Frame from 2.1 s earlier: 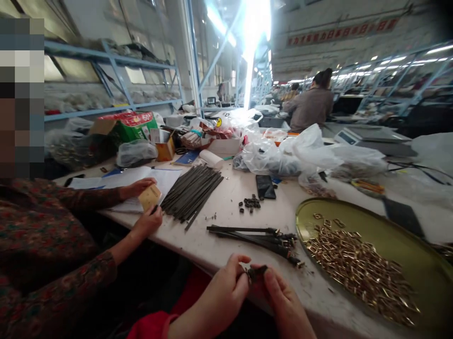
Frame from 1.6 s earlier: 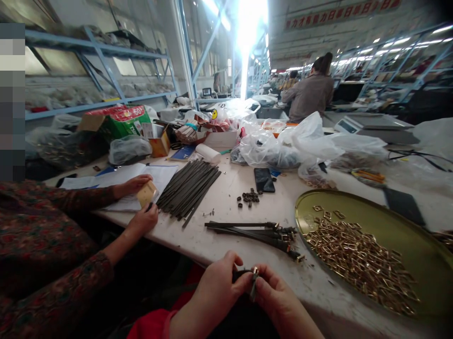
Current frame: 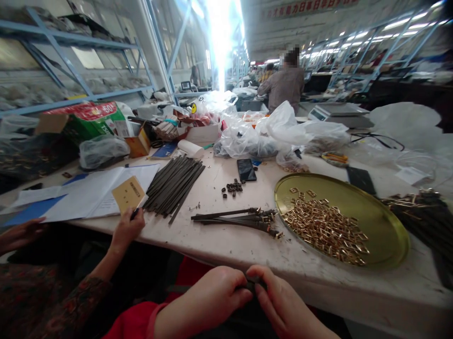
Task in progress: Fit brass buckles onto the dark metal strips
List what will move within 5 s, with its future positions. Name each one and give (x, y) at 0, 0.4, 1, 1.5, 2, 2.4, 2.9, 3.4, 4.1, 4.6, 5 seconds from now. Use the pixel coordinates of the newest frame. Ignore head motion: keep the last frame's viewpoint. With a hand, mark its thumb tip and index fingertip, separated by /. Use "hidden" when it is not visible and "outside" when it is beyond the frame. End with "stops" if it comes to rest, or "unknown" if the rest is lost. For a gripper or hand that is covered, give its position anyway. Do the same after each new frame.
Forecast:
dark strip with brass buckle: (252, 284) (251, 265) (242, 221) hidden hidden hidden hidden hidden hidden hidden hidden
dark slotted strip: hidden hidden hidden hidden (236, 230) (216, 220) (213, 213) (230, 231) (244, 251) hidden hidden
small dark keeper loop: hidden hidden hidden hidden hidden hidden (235, 195) (242, 212) (254, 240) hidden hidden
left hand: (246, 294)/(246, 306) (249, 274)/(251, 285) (228, 210)/(230, 211) (192, 184)/(190, 184) (226, 243)/(230, 232) (216, 226)/(222, 224) (212, 216)/(218, 220) (225, 236)/(233, 242) (244, 255)/(248, 253) unknown
right hand: (258, 289)/(246, 278) (254, 267)/(242, 261) (246, 230)/(246, 218) (245, 231)/(246, 218) (249, 208)/(247, 213) (240, 194)/(237, 193) (236, 197)/(233, 197) (241, 210)/(243, 213) (250, 239)/(249, 239) (288, 193)/(286, 193) (286, 181)/(289, 184)

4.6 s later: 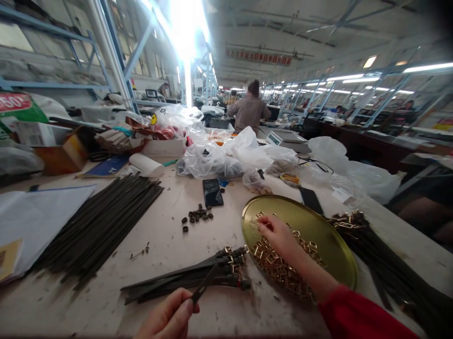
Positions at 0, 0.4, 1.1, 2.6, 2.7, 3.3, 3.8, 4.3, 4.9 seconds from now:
dark slotted strip: hidden hidden (182, 323) outside outside outside outside outside outside
right hand: (257, 228)/(254, 226) (254, 209)/(256, 212) outside outside/(216, 327) outside/(209, 337) outside outside outside outside

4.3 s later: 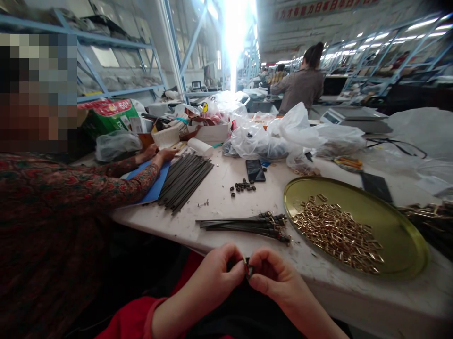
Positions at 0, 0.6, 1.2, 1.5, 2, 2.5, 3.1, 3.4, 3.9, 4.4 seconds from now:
dark slotted strip: (248, 269) (260, 262) (257, 271) (259, 277) (252, 260) (249, 263) (258, 261) (252, 247) (237, 221) (236, 226)
brass buckle: (247, 266) (254, 257) (259, 269) (260, 276) (258, 257) (254, 257) (261, 260) hidden hidden hidden
left hand: (244, 264)/(241, 271) (255, 260)/(252, 268) (260, 269)/(256, 276) (260, 275)/(257, 282) (259, 264)/(261, 269) (254, 271)/(262, 260) (260, 265)/(269, 250) (254, 248)/(262, 249) (236, 221)/(236, 224) (235, 227)/(235, 230)
right hand: (250, 279)/(252, 268) (269, 266)/(258, 260) (262, 263)/(266, 273) (260, 271)/(265, 273) (261, 258)/(265, 254) (262, 270)/(255, 254) (266, 254)/(265, 243) (254, 235)/(252, 229) (256, 184)/(253, 185) (247, 187)/(248, 187)

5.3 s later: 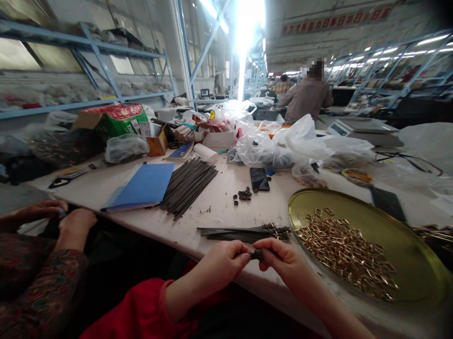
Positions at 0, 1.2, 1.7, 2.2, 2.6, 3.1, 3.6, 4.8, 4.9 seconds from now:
dark slotted strip: (253, 254) (250, 260) (248, 267) (249, 283) (251, 287) (253, 273) (256, 282) hidden hidden
brass buckle: hidden (255, 252) (262, 263) (263, 283) (270, 287) (275, 269) (269, 281) hidden hidden
small dark keeper loop: (258, 254) (251, 256) (255, 265) (254, 283) (256, 278) (258, 273) hidden hidden hidden
left hand: (251, 254)/(252, 263) (248, 256)/(251, 232) (253, 271)/(251, 272) (247, 285)/(249, 285) (251, 293)/(251, 287) (256, 273)/(250, 277) (256, 283)/(250, 284) (209, 187)/(206, 185) (207, 186)/(204, 184)
right hand: (258, 249)/(253, 249) (254, 256)/(244, 246) (260, 265)/(257, 252) (268, 273)/(260, 262) (254, 284)/(251, 287) (260, 259)/(261, 268) (257, 276)/(256, 283) (253, 240)/(253, 227) (254, 241)/(253, 227)

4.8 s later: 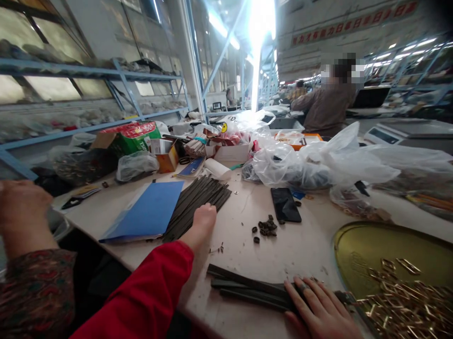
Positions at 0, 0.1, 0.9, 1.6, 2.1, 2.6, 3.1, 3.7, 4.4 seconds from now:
dark slotted strip: hidden hidden (251, 294) (258, 319) outside outside outside outside outside
small dark keeper loop: hidden hidden hidden (287, 275) outside outside outside hidden hidden
left hand: (222, 215)/(218, 211) (219, 212)/(216, 208) (245, 321)/(254, 311) outside/(266, 335) outside outside outside outside outside/(289, 318)
right hand: (288, 310)/(285, 285) (289, 310)/(285, 285) (288, 244)/(281, 238) (285, 274)/(287, 272) outside outside outside outside outside

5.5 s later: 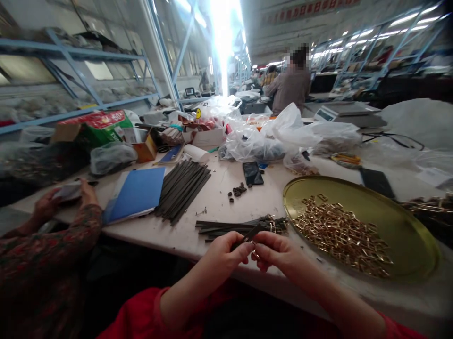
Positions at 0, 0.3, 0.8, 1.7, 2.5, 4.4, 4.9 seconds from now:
dark slotted strip: (249, 236) (229, 251) (235, 254) (237, 253) (238, 265) (238, 244) (232, 226)
brass buckle: (254, 250) (239, 255) (243, 254) (247, 257) (245, 260) (242, 244) (234, 225)
left hand: (250, 244)/(247, 255) (237, 253)/(234, 259) (244, 261)/(241, 271) (246, 257)/(244, 265) (243, 268)/(247, 269) unknown
right hand: (254, 244)/(249, 245) (239, 262)/(238, 250) (242, 255)/(243, 247) (243, 259)/(243, 252) (245, 261)/(243, 254) (249, 233)/(246, 233) (250, 187)/(246, 187)

